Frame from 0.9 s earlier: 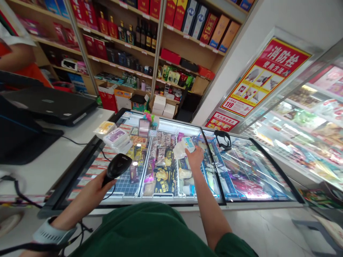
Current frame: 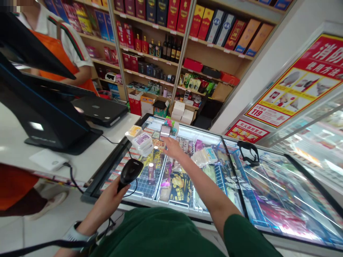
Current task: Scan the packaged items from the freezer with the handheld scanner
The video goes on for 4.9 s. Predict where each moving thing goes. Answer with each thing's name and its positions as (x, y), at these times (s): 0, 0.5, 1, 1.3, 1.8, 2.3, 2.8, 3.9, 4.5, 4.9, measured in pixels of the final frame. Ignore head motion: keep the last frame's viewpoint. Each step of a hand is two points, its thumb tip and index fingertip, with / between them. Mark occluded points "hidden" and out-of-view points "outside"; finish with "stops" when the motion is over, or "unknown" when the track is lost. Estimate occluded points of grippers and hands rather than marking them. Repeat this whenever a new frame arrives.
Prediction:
black handheld barcode scanner: (130, 172) (119, 178) (126, 175) (123, 176) (136, 170) (160, 171) (164, 173) (166, 172) (152, 173) (146, 174)
clear packet with purple label: (143, 140) (143, 140) (142, 141) (143, 141) (169, 152) (179, 157) (178, 157) (178, 158) (187, 164) (186, 161)
left hand: (130, 184)/(129, 178) (121, 190)/(119, 184) (128, 188)/(127, 182) (125, 188)/(123, 182) (137, 182)/(137, 177) (160, 184)/(159, 177) (163, 186)/(161, 181) (165, 186)/(164, 178) (152, 184)/(150, 180) (146, 185)/(145, 180)
right hand: (163, 149)/(162, 138) (152, 143)/(145, 132) (151, 146)/(145, 131) (150, 146)/(147, 135) (171, 159)/(176, 151) (180, 165)/(187, 156) (179, 165)/(187, 157) (178, 165)/(186, 156) (184, 169)/(191, 168) (183, 166)/(192, 165)

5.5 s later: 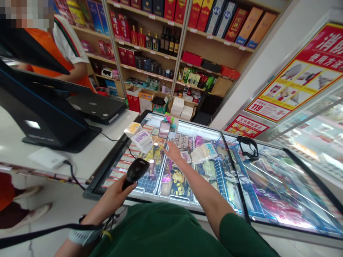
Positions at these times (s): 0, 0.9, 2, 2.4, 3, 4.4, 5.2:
black handheld barcode scanner: (137, 171) (122, 175) (161, 168) (165, 170) (165, 170) (151, 171) (135, 170)
clear packet with purple label: (141, 138) (142, 138) (179, 156) (179, 156) (179, 156) (187, 157) (187, 155)
left hand: (137, 182)/(137, 178) (124, 186)/(123, 182) (160, 181)/(159, 176) (164, 182)/(162, 176) (163, 182)/(162, 177) (152, 184)/(150, 179) (137, 182)/(135, 179)
right hand: (166, 150)/(166, 143) (149, 144)/(148, 133) (177, 162)/(185, 155) (177, 162)/(185, 156) (176, 162)/(185, 155) (186, 161)/(194, 160) (171, 155)/(172, 148)

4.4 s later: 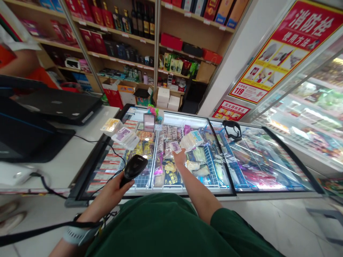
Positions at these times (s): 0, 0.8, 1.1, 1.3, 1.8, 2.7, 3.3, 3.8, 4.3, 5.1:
black handheld barcode scanner: (135, 168) (116, 170) (100, 177) (94, 179) (109, 173) (134, 163) (147, 166) (149, 166) (149, 166) hidden
clear packet with purple label: (123, 134) (123, 134) (123, 134) (123, 134) (124, 135) (161, 149) (163, 151) (163, 150) (163, 151) (174, 147)
left hand: (135, 180)/(134, 176) (118, 182)/(118, 178) (103, 188)/(104, 183) (97, 191)/(97, 185) unknown
right hand: (174, 152)/(182, 150) (157, 148)/(158, 141) (137, 137)/(130, 127) (132, 135)/(120, 126) (133, 140)/(128, 130) (162, 156)/(169, 148) (163, 158)/(170, 149) (162, 158)/(170, 149) (164, 159)/(171, 150) (175, 153)/(183, 149)

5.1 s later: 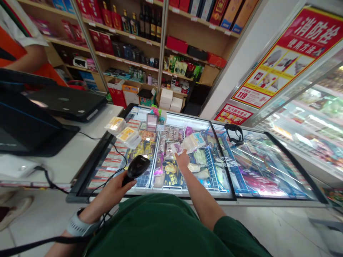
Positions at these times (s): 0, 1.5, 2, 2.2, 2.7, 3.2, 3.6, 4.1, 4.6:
black handheld barcode scanner: hidden (101, 175) (107, 171) (111, 170) (128, 166) (139, 166) (144, 166) (147, 166) (148, 167)
clear packet with yellow label: (127, 134) (127, 134) (133, 137) (141, 142) (163, 150) stops
right hand: (176, 154)/(184, 151) (134, 135)/(125, 128) (139, 143)/(140, 132) (144, 150)/(148, 139) (164, 158)/(170, 150) (166, 159)/(172, 150) stops

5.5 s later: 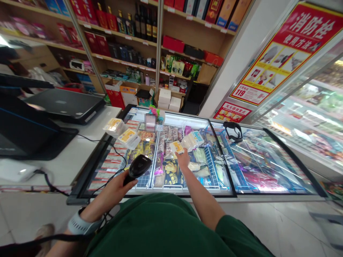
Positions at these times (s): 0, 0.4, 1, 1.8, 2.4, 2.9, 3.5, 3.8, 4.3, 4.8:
black handheld barcode scanner: (139, 168) (137, 167) (129, 167) (105, 177) (111, 175) (121, 171) (138, 168) (141, 167) (144, 168) (145, 167)
clear packet with yellow label: (127, 136) (127, 136) (127, 136) (127, 136) (127, 137) (139, 141) (158, 149) stops
left hand: (138, 179)/(137, 177) (136, 179)/(135, 177) (129, 179)/(129, 175) (105, 189)/(109, 179) (109, 190)/(115, 178) (120, 182)/(122, 174) (137, 180)/(138, 176) (140, 180)/(141, 176) (143, 180)/(144, 175) (144, 180)/(144, 175)
right hand: (177, 153)/(184, 149) (177, 154)/(184, 148) (176, 155)/(183, 148) (137, 138)/(129, 128) (136, 138)/(129, 130) (142, 148)/(146, 137) (159, 157)/(166, 148) stops

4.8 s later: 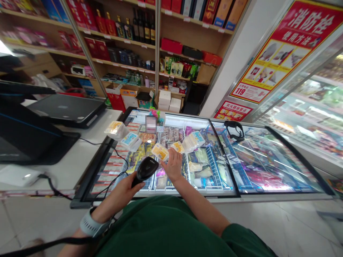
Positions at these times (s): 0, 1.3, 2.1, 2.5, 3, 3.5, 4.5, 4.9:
black handheld barcode scanner: (146, 169) (133, 169) (117, 177) (119, 175) (119, 176) (124, 173) (147, 169) (148, 170)
clear packet with yellow label: (160, 151) (177, 146) stops
clear packet with blue label: (130, 139) (130, 139) (130, 139) (130, 140) (132, 141) (141, 147) (163, 152) (164, 153)
left hand: (146, 182)/(146, 177) (129, 180)/(131, 172) (115, 190)/(117, 183) (116, 188)/(118, 180) (117, 188)/(119, 181) (122, 185)/(123, 177) (145, 182)/(146, 176) (146, 183)/(146, 178)
right hand: (161, 159)/(168, 150) (172, 155)/(175, 149) (137, 137)/(126, 131) (139, 141)/(133, 133) (138, 146)/(136, 135) (145, 155)/(147, 144) (166, 162)/(171, 153) (166, 162)/(171, 152)

